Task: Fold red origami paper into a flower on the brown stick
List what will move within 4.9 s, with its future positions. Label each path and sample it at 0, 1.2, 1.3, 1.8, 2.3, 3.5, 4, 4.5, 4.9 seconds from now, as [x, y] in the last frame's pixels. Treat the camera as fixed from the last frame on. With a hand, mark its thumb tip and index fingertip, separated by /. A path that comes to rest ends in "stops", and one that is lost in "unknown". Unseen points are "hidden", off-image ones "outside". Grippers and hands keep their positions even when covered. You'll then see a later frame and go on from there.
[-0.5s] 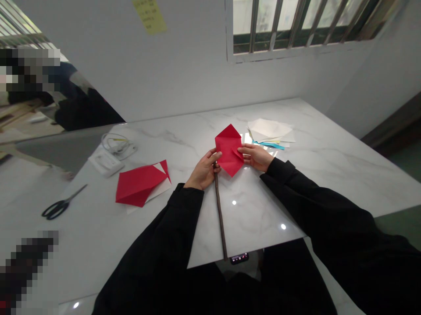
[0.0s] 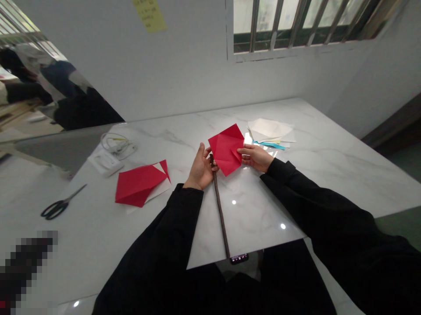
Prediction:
red origami paper: [228, 150] [227, 149] [227, 149] [224, 151] [225, 153] [224, 157] [224, 157] [224, 155] [226, 155]
left hand: [208, 139]/[213, 150] [217, 144]/[216, 147] [221, 148]/[216, 147] [217, 149]/[215, 145] [215, 150]/[215, 145] [216, 151]/[214, 141] [216, 149]/[213, 141] [205, 141]/[222, 144] [211, 142]/[224, 145]
right hand: [235, 152]/[237, 149] [234, 152]/[236, 149] [234, 152]/[235, 150] [233, 155]/[233, 152] [232, 156]/[232, 153] [231, 161]/[232, 157] [231, 160]/[233, 156] stops

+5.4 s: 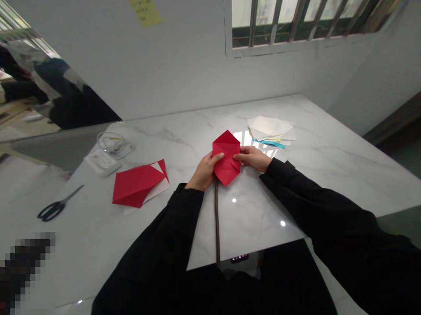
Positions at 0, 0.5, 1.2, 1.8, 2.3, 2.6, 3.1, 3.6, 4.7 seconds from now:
brown wooden stick: [216, 214] [216, 215] [212, 218] [209, 218] stops
left hand: [225, 153]/[226, 150] [228, 158]/[227, 155] [231, 162]/[232, 156] [233, 165]/[234, 158] [235, 165]/[234, 158] [235, 163]/[234, 156] [232, 160]/[233, 159] stops

